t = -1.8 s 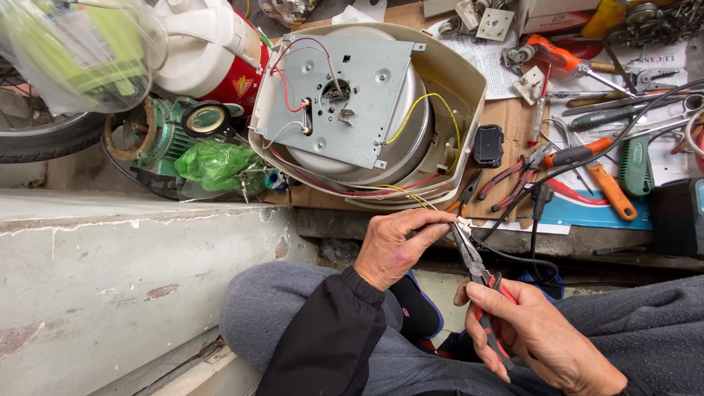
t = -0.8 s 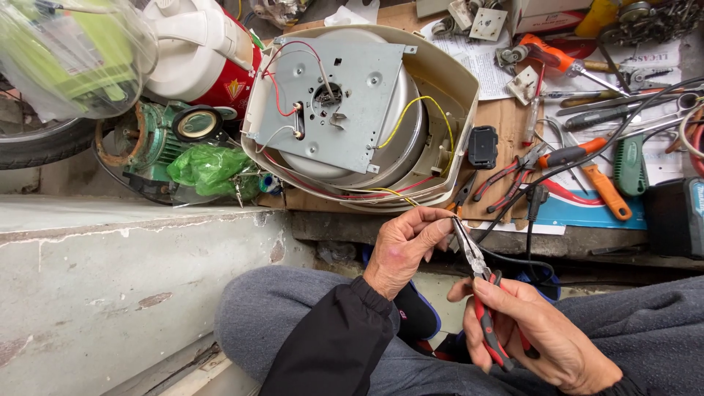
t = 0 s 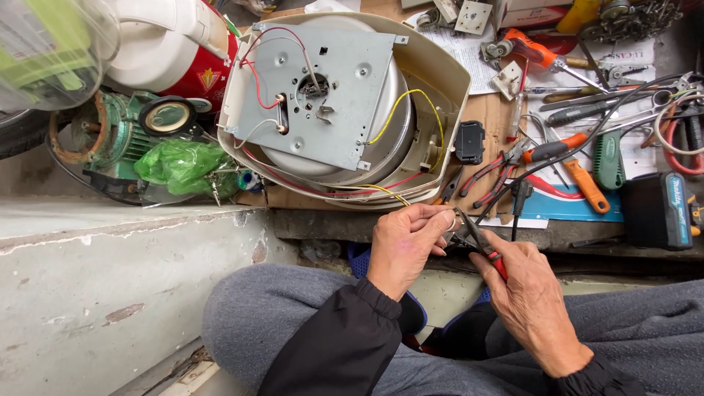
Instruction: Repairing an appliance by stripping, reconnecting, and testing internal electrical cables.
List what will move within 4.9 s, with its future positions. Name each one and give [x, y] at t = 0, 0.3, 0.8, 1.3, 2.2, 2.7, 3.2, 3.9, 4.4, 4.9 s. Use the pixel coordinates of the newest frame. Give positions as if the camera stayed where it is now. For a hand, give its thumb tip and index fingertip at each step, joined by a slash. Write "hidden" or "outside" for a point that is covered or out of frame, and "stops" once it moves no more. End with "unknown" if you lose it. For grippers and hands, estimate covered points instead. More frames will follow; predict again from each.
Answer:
red and black needle-nose pliers: [489, 251] [490, 244] [495, 242] [494, 242] [497, 251] [542, 200] [541, 178] stops
white plastic power socket: [452, 228] [452, 231] [453, 229] [452, 231] [450, 232] [447, 242] [455, 233] [472, 244] [475, 238] [479, 237]
white appliance wire: [400, 199] [409, 198] [412, 199] [412, 198] [419, 210] [401, 209] [423, 214] [424, 216] [430, 214] [435, 212]
left hand: [447, 219]/[450, 216] [447, 223]/[451, 217] [446, 227]/[451, 214] [446, 226]/[449, 218] [438, 241]/[445, 229] [407, 224]/[414, 218] [436, 250]/[439, 241] [453, 256]/[452, 244] [452, 245]/[454, 240] [456, 245]/[458, 238]
right hand: [478, 267]/[484, 233] [503, 265]/[488, 214] [510, 249]/[497, 205] [506, 255]/[493, 213] [485, 262]/[496, 233] [539, 221]/[551, 203] [445, 239]/[462, 219] [481, 219]/[465, 218] [467, 271]/[472, 212] [476, 264]/[471, 219]

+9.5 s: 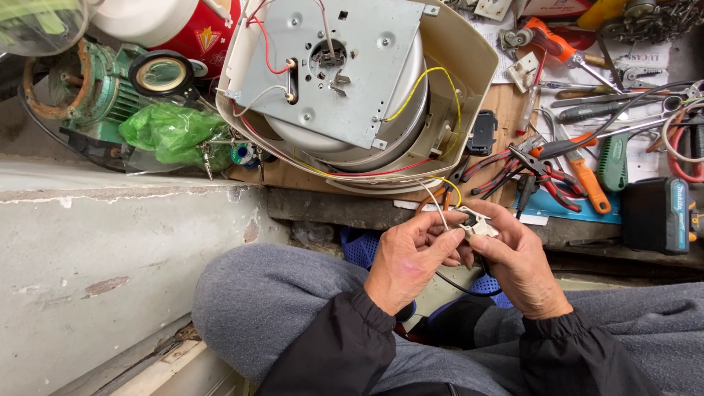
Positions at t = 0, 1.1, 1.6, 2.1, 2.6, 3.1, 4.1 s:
white plastic power socket: [476, 224] [475, 227] [473, 226] [472, 227] [470, 228] [467, 225] [450, 212]
white appliance wire: [436, 202] [433, 202] [435, 203] [437, 203] [436, 203] [425, 195] [418, 189]
left hand: [464, 235]/[465, 219] [457, 234]/[459, 220] [454, 233]/[458, 217] [451, 234]/[459, 218] [449, 232]/[457, 217] [444, 223]/[452, 219] [436, 208]/[435, 210]
right hand: [475, 241]/[471, 200] [469, 238]/[465, 210] [469, 240]/[466, 209] [471, 241]/[467, 210] [468, 241]/[465, 210] [470, 238]/[468, 216] [484, 246]/[475, 232]

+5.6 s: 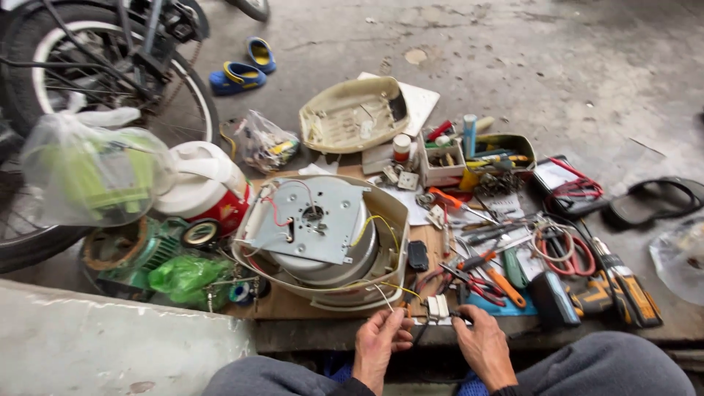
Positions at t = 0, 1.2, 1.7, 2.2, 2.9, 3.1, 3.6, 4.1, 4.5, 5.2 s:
black analog multimeter: [569, 185] [562, 181] [565, 186] [618, 179] [587, 175] [620, 122] [607, 133] [545, 168] [516, 196] [478, 207]
red test probe with lead: [567, 168] [562, 163] [562, 165] [616, 144] [591, 189] [639, 141] [623, 162] [589, 212] [601, 179] [557, 356]
right hand: [457, 321]/[460, 314] [585, 186]/[586, 199] [589, 188]/[589, 193] [663, 203]/[677, 187] [629, 222]/[660, 191] [592, 245]/[623, 211] [558, 225]/[580, 199] [608, 217]/[552, 194] [589, 212]/[580, 216] [581, 236]/[570, 236]

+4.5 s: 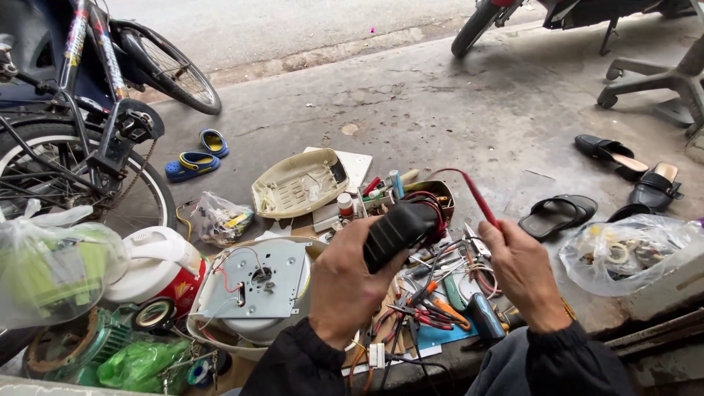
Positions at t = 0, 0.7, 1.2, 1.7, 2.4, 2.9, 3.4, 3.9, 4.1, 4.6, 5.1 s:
black analog multimeter: [405, 228] [380, 241] [352, 235] [373, 263] [373, 265] [373, 302] [408, 302] [449, 194] [447, 155] [427, 166] [417, 170]
red test probe with lead: [482, 205] [457, 362] [481, 345] hidden hidden hidden hidden hidden hidden hidden hidden
left hand: [403, 258]/[382, 229] [358, 231]/[347, 242] [329, 235]/[315, 225] [341, 243]/[341, 233] [371, 266]/[343, 235] [374, 307]/[345, 283] [387, 266]/[373, 252] [404, 303]/[406, 302] [398, 267]/[407, 265] [414, 263]/[418, 255] [402, 266]/[411, 260]
right hand: [480, 233]/[478, 237] [480, 253]/[475, 255] [490, 270]/[488, 272] [455, 249]/[426, 263] [409, 290]/[405, 301] [402, 317]/[407, 341] [420, 304]/[411, 293] [460, 198]/[456, 199] [457, 158]/[456, 159] [436, 164]/[437, 164] [437, 174]/[447, 197]

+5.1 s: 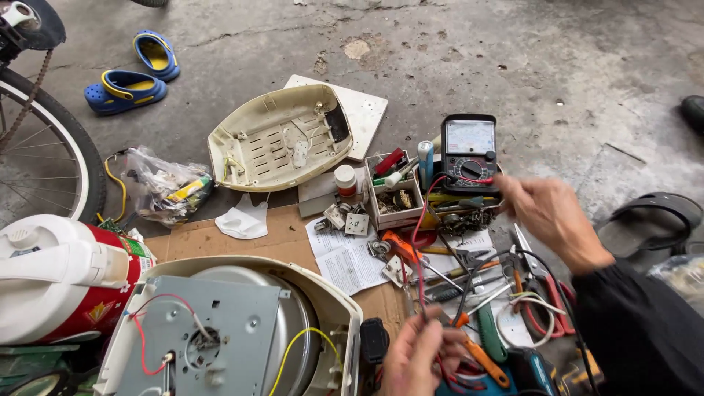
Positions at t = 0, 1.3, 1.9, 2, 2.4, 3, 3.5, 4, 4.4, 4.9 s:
left hand: [430, 326]/[441, 310] [428, 380]/[417, 336] outside outside outside outside outside outside outside outside
right hand: [498, 185]/[506, 220] outside outside outside outside outside outside outside outside outside

